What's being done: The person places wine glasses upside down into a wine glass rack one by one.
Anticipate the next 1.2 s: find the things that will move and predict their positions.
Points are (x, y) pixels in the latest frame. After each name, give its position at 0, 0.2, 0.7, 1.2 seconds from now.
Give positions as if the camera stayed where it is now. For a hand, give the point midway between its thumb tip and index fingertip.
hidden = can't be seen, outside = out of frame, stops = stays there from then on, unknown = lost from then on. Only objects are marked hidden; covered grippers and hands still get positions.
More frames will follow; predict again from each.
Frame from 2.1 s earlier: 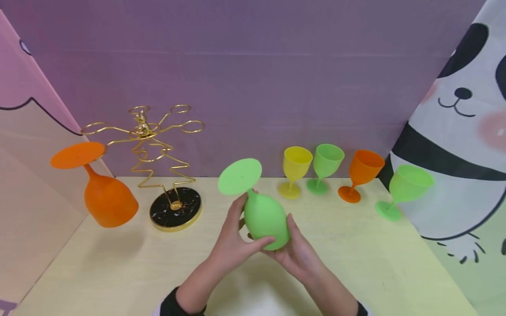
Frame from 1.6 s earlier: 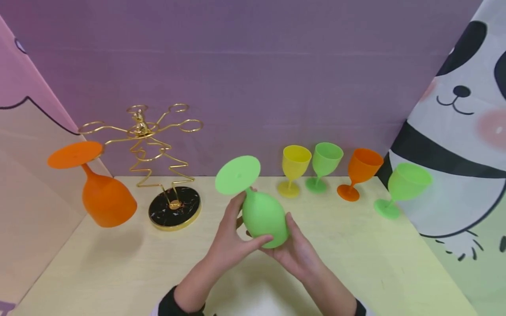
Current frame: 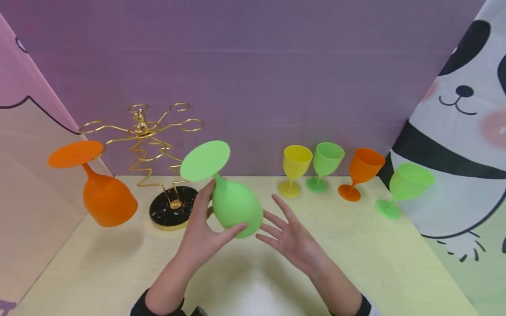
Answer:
green plastic wine glass: (232, 200) (217, 195) (192, 192) (176, 190)
left hand: (234, 201) (220, 196) (193, 192) (178, 190)
right hand: (280, 202) (286, 198) (298, 183) (309, 162)

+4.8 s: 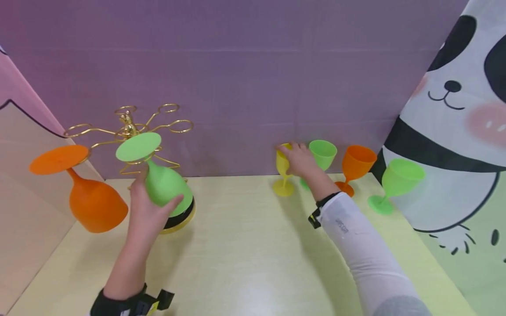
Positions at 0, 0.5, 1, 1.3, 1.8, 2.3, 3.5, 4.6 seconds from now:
green plastic wine glass: (162, 182) (164, 185) (165, 188) (165, 188) (164, 190) (162, 192) (158, 196) (159, 197)
left hand: (166, 180) (168, 183) (168, 187) (168, 188) (167, 189) (164, 191) (157, 194) (113, 173)

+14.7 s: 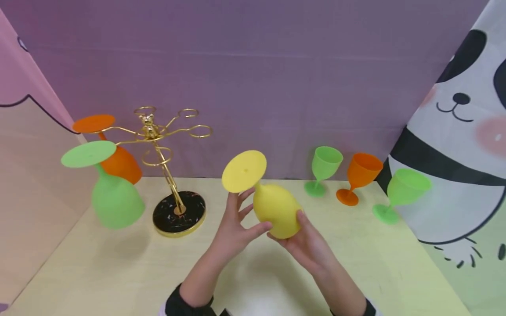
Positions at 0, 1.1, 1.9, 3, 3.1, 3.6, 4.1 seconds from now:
yellow plastic wine glass: (271, 205) (270, 206) (270, 207) (266, 206) (265, 206) (244, 197) hidden
left hand: (260, 199) (270, 206) (272, 206) (268, 208) (267, 207) (248, 200) unknown
right hand: (291, 204) (289, 206) (289, 207) (290, 205) (292, 203) (298, 195) unknown

